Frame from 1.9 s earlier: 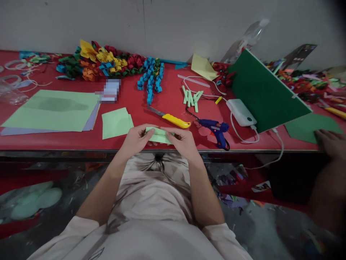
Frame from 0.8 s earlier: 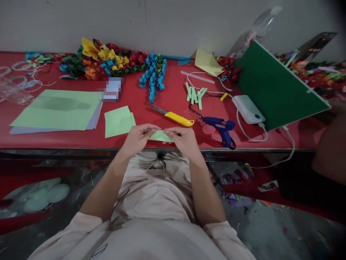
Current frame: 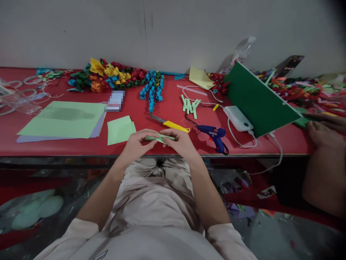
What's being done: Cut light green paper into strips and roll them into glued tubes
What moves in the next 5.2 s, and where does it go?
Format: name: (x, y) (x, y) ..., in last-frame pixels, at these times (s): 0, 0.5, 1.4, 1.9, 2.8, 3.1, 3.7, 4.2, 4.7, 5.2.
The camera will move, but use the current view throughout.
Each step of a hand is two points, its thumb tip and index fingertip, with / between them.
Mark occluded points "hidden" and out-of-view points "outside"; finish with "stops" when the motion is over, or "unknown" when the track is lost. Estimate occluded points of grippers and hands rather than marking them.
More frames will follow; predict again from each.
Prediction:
light green paper piece: (159, 138) (163, 138) (159, 138) (158, 138) (158, 140) (158, 139) (159, 137) (159, 137) (160, 139) (167, 141)
left hand: (158, 141)/(160, 138) (157, 142)/(158, 139) (157, 137)/(156, 134) (155, 138)/(156, 135) (157, 138)/(158, 138) (156, 138)/(157, 137) (154, 133)/(155, 134) (157, 136)/(156, 136) (152, 138)/(156, 136) (156, 141)/(158, 141)
right hand: (161, 138)/(160, 133) (161, 140)/(159, 135) (161, 138)/(159, 134) (163, 138)/(159, 136) (162, 138)/(157, 138) (161, 138)/(157, 137) (164, 139)/(159, 137) (164, 137)/(160, 136) (173, 138)/(170, 132) (210, 137)/(213, 137)

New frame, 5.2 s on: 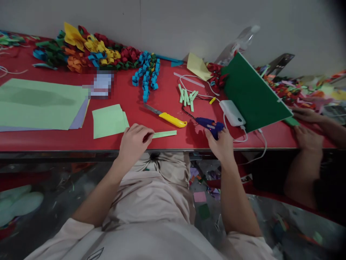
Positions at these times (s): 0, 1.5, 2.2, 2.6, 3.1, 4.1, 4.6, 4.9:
light green paper piece: (164, 134) (162, 135) (164, 143) (163, 140) (163, 140) (160, 142) (159, 146) (164, 106)
blue hot glue gun: (211, 126) (194, 138) (212, 128) stops
left hand: (151, 134)/(153, 135) (151, 136)/(153, 136) (148, 147)/(156, 142) (148, 148)/(157, 140) (152, 150)/(159, 141) (149, 145)/(152, 143) (144, 151)/(149, 147) (151, 111)/(155, 108)
right hand: (207, 131)/(209, 131) (191, 143)/(190, 142) (219, 137)/(226, 129) (159, 150)/(156, 137) (179, 149)/(174, 139) (171, 143)/(168, 139) (178, 146)/(174, 137) (180, 143)/(177, 136)

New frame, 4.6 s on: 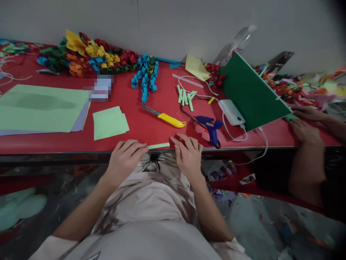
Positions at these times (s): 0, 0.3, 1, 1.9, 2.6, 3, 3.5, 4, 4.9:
light green paper piece: (158, 146) (162, 107) hidden hidden hidden hidden hidden hidden hidden
light green paper piece: (109, 123) (109, 123) (109, 123) hidden (155, 137) (152, 141) (154, 139) (154, 141) (154, 142)
left hand: (143, 151)/(148, 148) (149, 112)/(153, 109) (119, 143)/(118, 127) unknown
right hand: (178, 146)/(173, 138) (179, 143)/(176, 137) (179, 146)/(177, 137) (178, 145)/(176, 135) (171, 136)/(159, 128) (161, 134)/(156, 128) (167, 137)/(156, 129) (158, 132)/(156, 128) (157, 132)/(156, 133)

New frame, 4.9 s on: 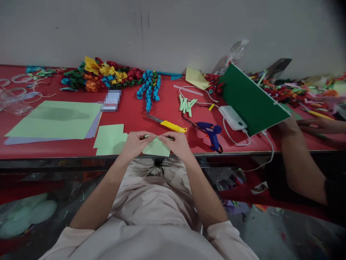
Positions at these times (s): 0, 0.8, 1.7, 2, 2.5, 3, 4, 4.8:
light green paper piece: (157, 147) (158, 138) (157, 135) (157, 139) (158, 137) (159, 139) (155, 142) (156, 141)
left hand: (157, 136)/(156, 136) (156, 138)/(152, 130) (156, 134)/(152, 131) (155, 139)/(156, 134) (157, 138)/(155, 134) (154, 134)/(156, 133) (152, 137)/(155, 136) (155, 137)/(156, 136)
right hand: (159, 137)/(159, 138) (165, 133)/(162, 133) (160, 138)/(161, 129) (163, 139)/(159, 135) (162, 140)/(158, 134) (164, 138)/(157, 134) (165, 141)/(159, 137) (159, 138)/(157, 137)

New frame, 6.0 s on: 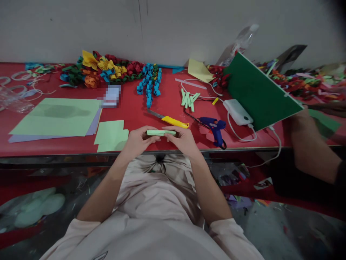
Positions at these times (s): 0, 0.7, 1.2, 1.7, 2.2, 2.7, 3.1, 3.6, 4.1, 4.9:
blue hot glue gun: (215, 127) (215, 127) (215, 127) (215, 127) (215, 127) (214, 126) (208, 132) (174, 138) (183, 133) (213, 124)
left hand: (160, 136)/(157, 131) (157, 137)/(158, 133) (160, 136)/(159, 136) (152, 147)/(160, 141) (148, 149)/(156, 140) (148, 141)/(155, 138) stops
right hand: (164, 134)/(162, 129) (164, 135)/(161, 133) (162, 137)/(159, 134) (167, 138)/(163, 137) (176, 144)/(173, 137) (212, 132)/(222, 127) (201, 140)/(200, 138) (172, 144)/(175, 143) (181, 139)/(183, 140) (211, 130)/(218, 126)

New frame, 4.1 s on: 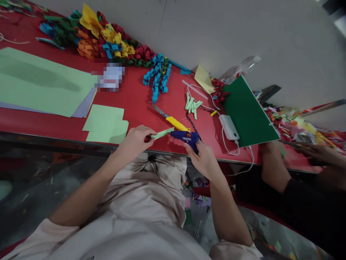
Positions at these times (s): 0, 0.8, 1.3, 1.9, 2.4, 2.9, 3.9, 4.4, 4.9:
light green paper piece: (163, 133) (165, 135) (164, 136) (166, 138) (163, 139) (161, 139) (163, 142) (165, 136) (161, 136)
blue hot glue gun: (188, 138) (214, 134) stops
left hand: (153, 139)/(157, 136) (152, 136)/(157, 136) (154, 136)/(158, 136) (158, 151)/(162, 138) (152, 149)/(157, 140) (152, 140)/(156, 139) (153, 140)/(152, 142) (159, 132)/(157, 135) (158, 135)/(156, 131)
right hand: (186, 144)/(186, 144) (212, 140)/(217, 138) (175, 133)/(171, 132) (168, 147)/(165, 137) (174, 148)/(171, 140) (173, 143)/(165, 137) (175, 147)/(172, 143) (173, 139)/(170, 140) (168, 138)/(165, 138)

